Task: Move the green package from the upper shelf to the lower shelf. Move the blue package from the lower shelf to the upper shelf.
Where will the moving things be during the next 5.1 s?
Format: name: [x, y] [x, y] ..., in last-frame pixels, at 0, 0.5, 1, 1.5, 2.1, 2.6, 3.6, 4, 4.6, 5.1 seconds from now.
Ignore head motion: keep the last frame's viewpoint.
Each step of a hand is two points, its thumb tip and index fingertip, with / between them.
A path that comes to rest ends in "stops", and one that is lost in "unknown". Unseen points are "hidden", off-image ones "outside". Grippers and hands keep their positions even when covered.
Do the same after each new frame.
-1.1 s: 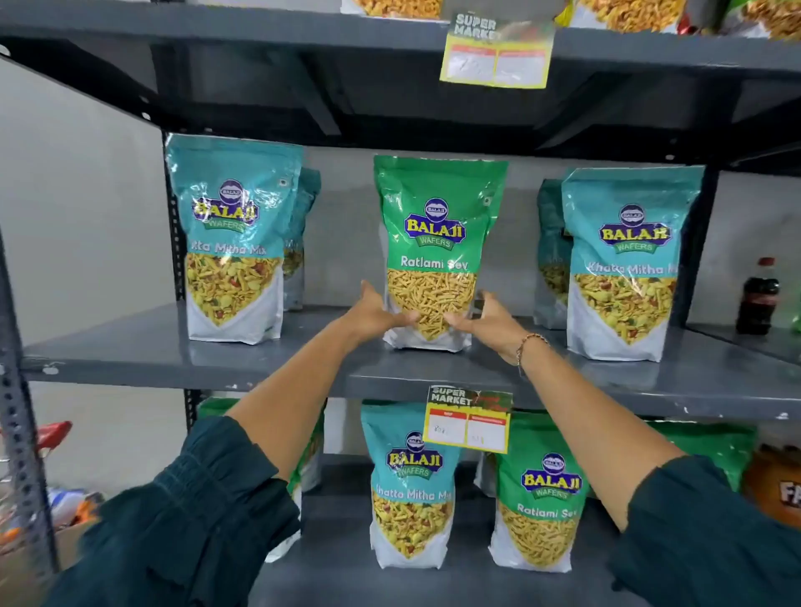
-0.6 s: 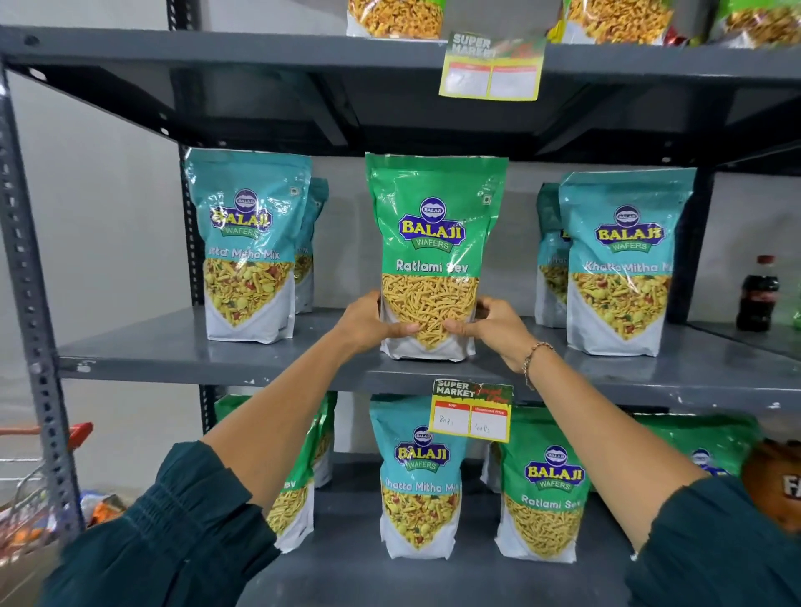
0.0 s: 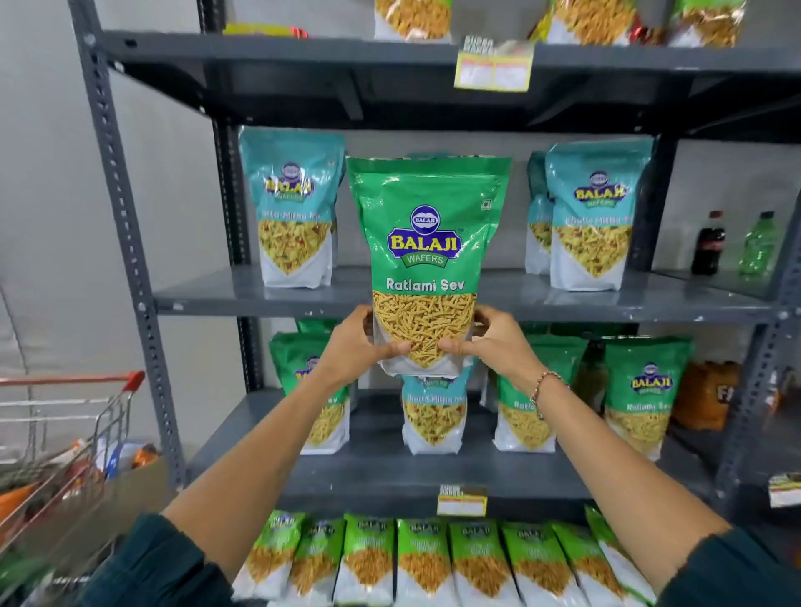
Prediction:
green Ratlami Sev snack pouch: [425, 267] [377, 395] [358, 409] stops
blue Khatta Mitha Mix snack pouch: [436, 403] [436, 403] [436, 403] [436, 403] [436, 403] [435, 386] [477, 401] [466, 292] [452, 189] [454, 214]
left hand: [414, 348]/[388, 316] [374, 457]/[340, 420] [356, 456]/[330, 432] [356, 455]/[328, 432] [431, 448]/[402, 420] [426, 435]/[407, 409] [454, 456]/[437, 420] [441, 384]/[419, 347] [436, 261]/[412, 242] [447, 267]/[424, 254]
right hand: [436, 345]/[448, 318] [388, 458]/[405, 427] [372, 456]/[384, 429] [371, 454]/[383, 429] [457, 445]/[470, 434] [443, 440]/[447, 420] [481, 462]/[495, 436] [475, 383]/[481, 358] [460, 259]/[464, 249] [461, 267]/[465, 256]

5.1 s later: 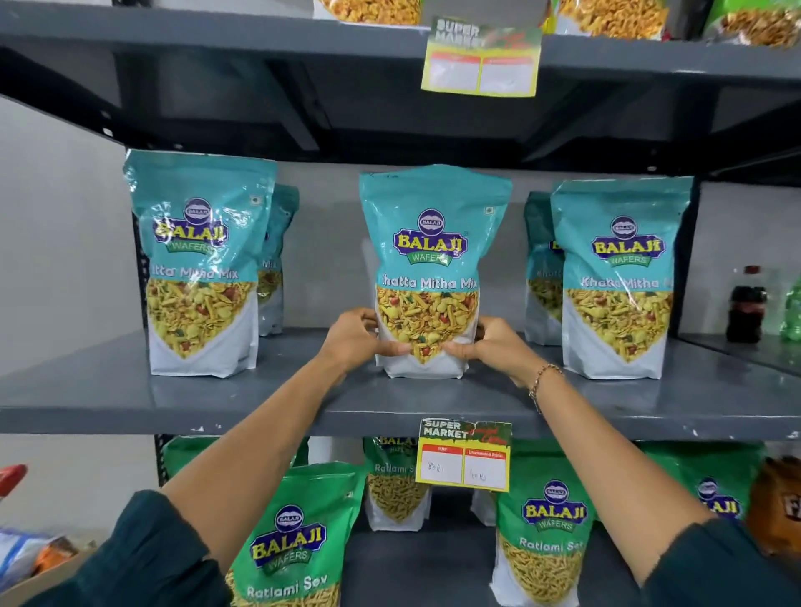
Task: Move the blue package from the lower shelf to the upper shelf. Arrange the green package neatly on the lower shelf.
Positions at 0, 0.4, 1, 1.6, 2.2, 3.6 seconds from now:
green Ratlami Sev snack pouch: [290, 553] [290, 553] [290, 553] [290, 553] [303, 541] [402, 511]
blue Khatta Mitha Mix snack pouch: [429, 273] [428, 275] [427, 275] [424, 358] stops
left hand: [418, 353]/[388, 327] [418, 349]/[387, 324] [414, 349]/[398, 329] [321, 411]/[324, 419] outside/[231, 596] [386, 585]/[368, 553]
right hand: [439, 350]/[446, 329] [440, 346]/[442, 328] [437, 345]/[436, 333] [365, 427]/[368, 430] outside/[347, 588] [422, 601]/[432, 559]

